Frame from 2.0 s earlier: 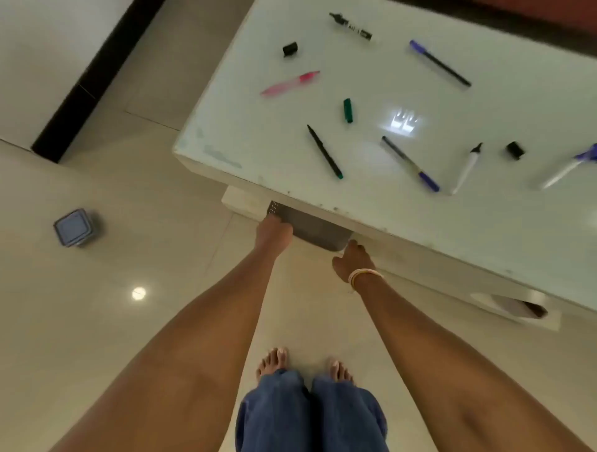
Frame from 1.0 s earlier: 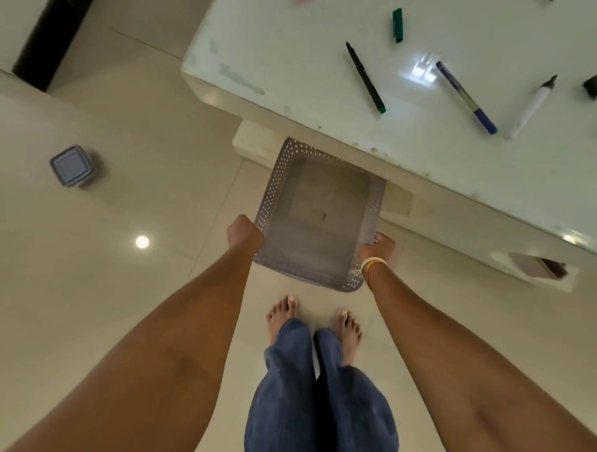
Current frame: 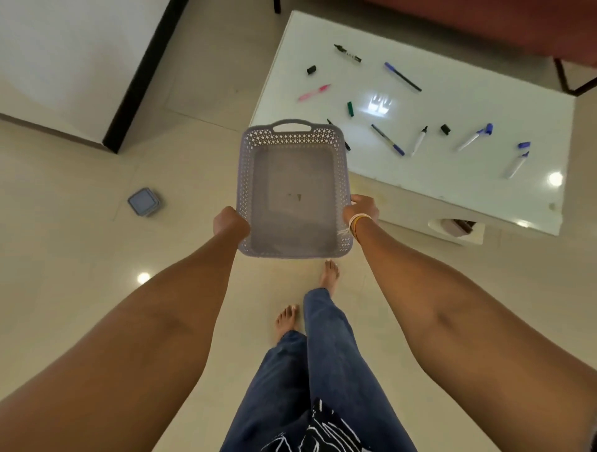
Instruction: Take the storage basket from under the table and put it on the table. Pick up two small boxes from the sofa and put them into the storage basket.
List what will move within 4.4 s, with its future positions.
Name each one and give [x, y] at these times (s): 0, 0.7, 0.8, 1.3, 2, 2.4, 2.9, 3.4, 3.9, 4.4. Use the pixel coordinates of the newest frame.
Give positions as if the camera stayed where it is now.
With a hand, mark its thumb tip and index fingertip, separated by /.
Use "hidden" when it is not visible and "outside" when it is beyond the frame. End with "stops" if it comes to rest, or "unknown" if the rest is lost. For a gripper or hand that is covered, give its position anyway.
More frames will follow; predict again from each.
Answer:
grey plastic storage basket: [295, 191] [286, 135] [287, 134] [288, 128] [295, 139] [295, 139] [295, 139] hidden hidden hidden
left hand: [237, 228]/[235, 223] [252, 156]/[253, 157] [252, 153]/[253, 154] [266, 149]/[259, 148] [187, 45]/[186, 38] outside outside outside outside outside
right hand: [350, 209]/[346, 198] [337, 135]/[338, 133] [336, 136]/[336, 135] [336, 130]/[342, 127] [249, 48]/[262, 37] outside outside outside outside outside

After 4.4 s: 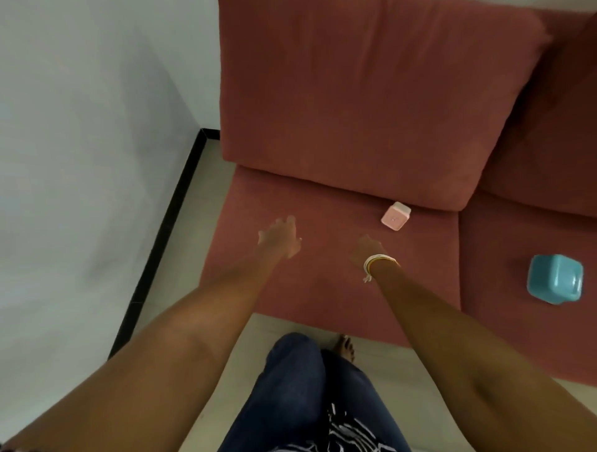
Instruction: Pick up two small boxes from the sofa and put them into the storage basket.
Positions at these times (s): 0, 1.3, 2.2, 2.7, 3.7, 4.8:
small pink box: [396, 216] [368, 230] [522, 268] [514, 270] [411, 241] [286, 306]
teal box with pale lid: [555, 279] [555, 279] [555, 279] [553, 275] [430, 283] [324, 359]
left hand: [300, 237]/[290, 218] [365, 224]/[360, 229] [518, 268]/[507, 271] [506, 271]/[493, 273] [403, 248]/[402, 249] [279, 307]/[283, 306]
right hand: [353, 252]/[353, 247] [385, 220]/[375, 232] [586, 288]/[596, 291] [555, 271]/[580, 272] [456, 269]/[429, 280] [326, 375]/[315, 366]

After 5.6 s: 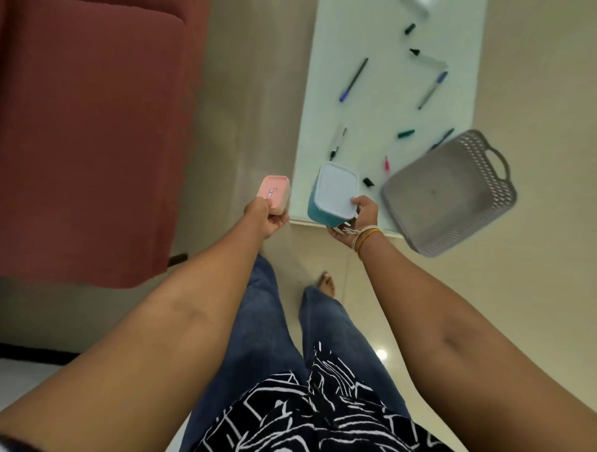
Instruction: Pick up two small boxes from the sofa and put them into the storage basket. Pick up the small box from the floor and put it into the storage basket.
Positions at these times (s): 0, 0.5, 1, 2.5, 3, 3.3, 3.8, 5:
small pink box: [273, 194] [381, 192] [392, 162] [431, 174] stops
teal box with pale lid: [333, 195] [439, 222] [416, 199] [400, 198] stops
square box with grey-blue lid: hidden hidden hidden hidden [451, 349] [451, 349] [451, 349] [469, 325]
left hand: [273, 204]/[276, 202] [380, 206]/[372, 198] [388, 167]/[387, 164] [396, 172]/[399, 166] [477, 231]/[482, 225] [517, 325]/[522, 316] [479, 358]/[483, 348] [433, 313]/[432, 309]
right hand: [348, 203]/[342, 204] [457, 224]/[453, 225] [440, 194]/[434, 195] [442, 187]/[437, 194] [507, 265]/[500, 259] [532, 360]/[521, 355] [475, 393]/[473, 390] [465, 334]/[471, 343]

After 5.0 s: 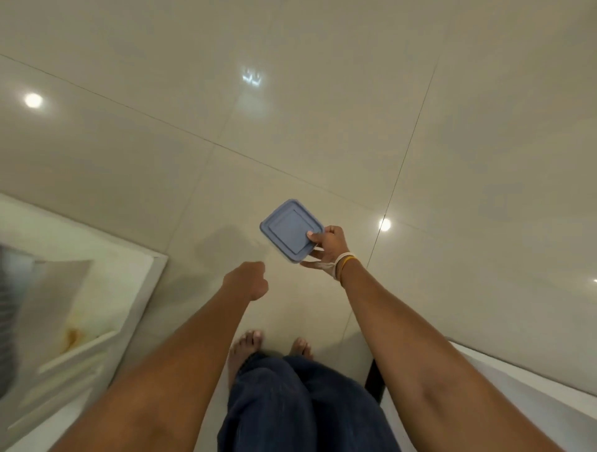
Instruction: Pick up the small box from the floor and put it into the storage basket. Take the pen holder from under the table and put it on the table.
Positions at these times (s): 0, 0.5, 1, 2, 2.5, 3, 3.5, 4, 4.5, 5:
square box with grey-blue lid: [291, 230] [37, 247] outside outside stops
left hand: [261, 278]/[261, 269] outside/[26, 314] outside outside outside outside outside unknown
right hand: [305, 238]/[321, 233] [76, 236]/[123, 205] outside outside outside outside outside unknown

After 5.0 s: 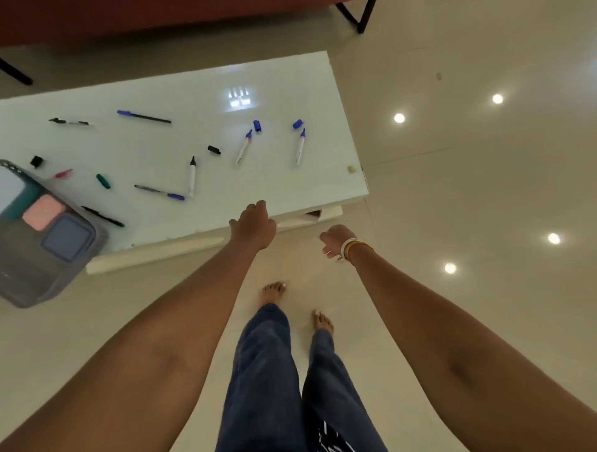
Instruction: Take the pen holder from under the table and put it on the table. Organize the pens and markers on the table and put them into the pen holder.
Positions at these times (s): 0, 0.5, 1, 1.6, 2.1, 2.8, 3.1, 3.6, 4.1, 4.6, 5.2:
pink compartmented pen holder: [312, 215] [312, 215] [312, 212] [312, 256] [278, 229] [229, 187] [219, 184] stops
white marker with black tip: [192, 176] [192, 176] [192, 176] [192, 176] [192, 176] [192, 176] [192, 176] [192, 176] [195, 168] [177, 150] [172, 159]
black marker cap: [214, 149] [214, 149] [214, 149] [214, 149] [214, 149] [214, 149] [214, 149] [214, 149] [208, 146] [182, 136] [175, 145]
left hand: [268, 219]/[262, 207] [293, 219]/[282, 199] [289, 215]/[282, 201] [289, 260]/[279, 246] [266, 254]/[256, 250] [202, 199]/[203, 199] [188, 196]/[191, 197] [170, 183]/[177, 179] [198, 174]/[188, 173] [175, 155]/[172, 153] [170, 159]/[170, 160]
right hand: [323, 238]/[321, 245] [317, 228]/[317, 232] [315, 219]/[316, 214] [320, 274]/[316, 269] [289, 254]/[282, 244] [219, 206]/[233, 203] [219, 196]/[225, 205] [204, 146]/[205, 147] [204, 150]/[204, 144] [179, 133]/[181, 133] [173, 141]/[172, 138]

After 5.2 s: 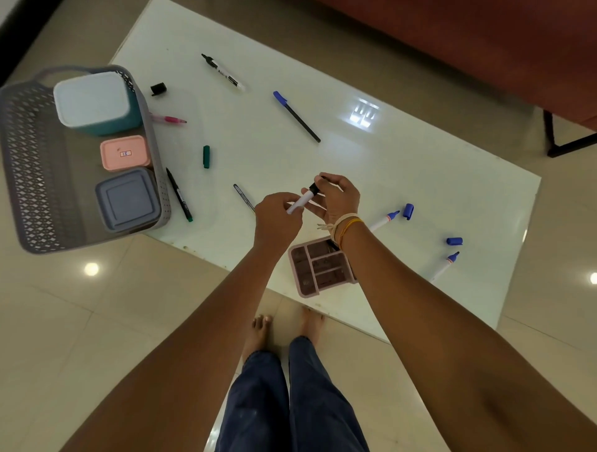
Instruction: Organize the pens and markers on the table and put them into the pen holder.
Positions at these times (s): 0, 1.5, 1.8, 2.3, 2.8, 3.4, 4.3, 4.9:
pink compartmented pen holder: [322, 266] [335, 267] [344, 261] [344, 261] [344, 261] [344, 261] [330, 266] [340, 269]
white marker with black tip: [300, 201] [360, 265] stops
black marker cap: [314, 188] [369, 275] stops
white marker with blue tip: [383, 222] [383, 222] [383, 222] [389, 218] [400, 179] [368, 194] [370, 222] [358, 256]
blue marker cap: [408, 211] [408, 211] [408, 211] [411, 204] [420, 180] [384, 187] [409, 204] [380, 264]
left hand: [298, 202]/[296, 200] [327, 235]/[329, 226] [353, 218]/[357, 215] [384, 222]/[373, 213] [397, 187]/[389, 184] [372, 194]/[365, 191] [328, 222]/[328, 224] [317, 273]/[319, 258]
right hand: [315, 182]/[318, 178] [409, 238]/[401, 240] [407, 232]/[412, 228] [408, 201]/[411, 198] [421, 169]/[422, 174] [387, 176]/[386, 177] [401, 201]/[408, 196] [410, 259]/[399, 253]

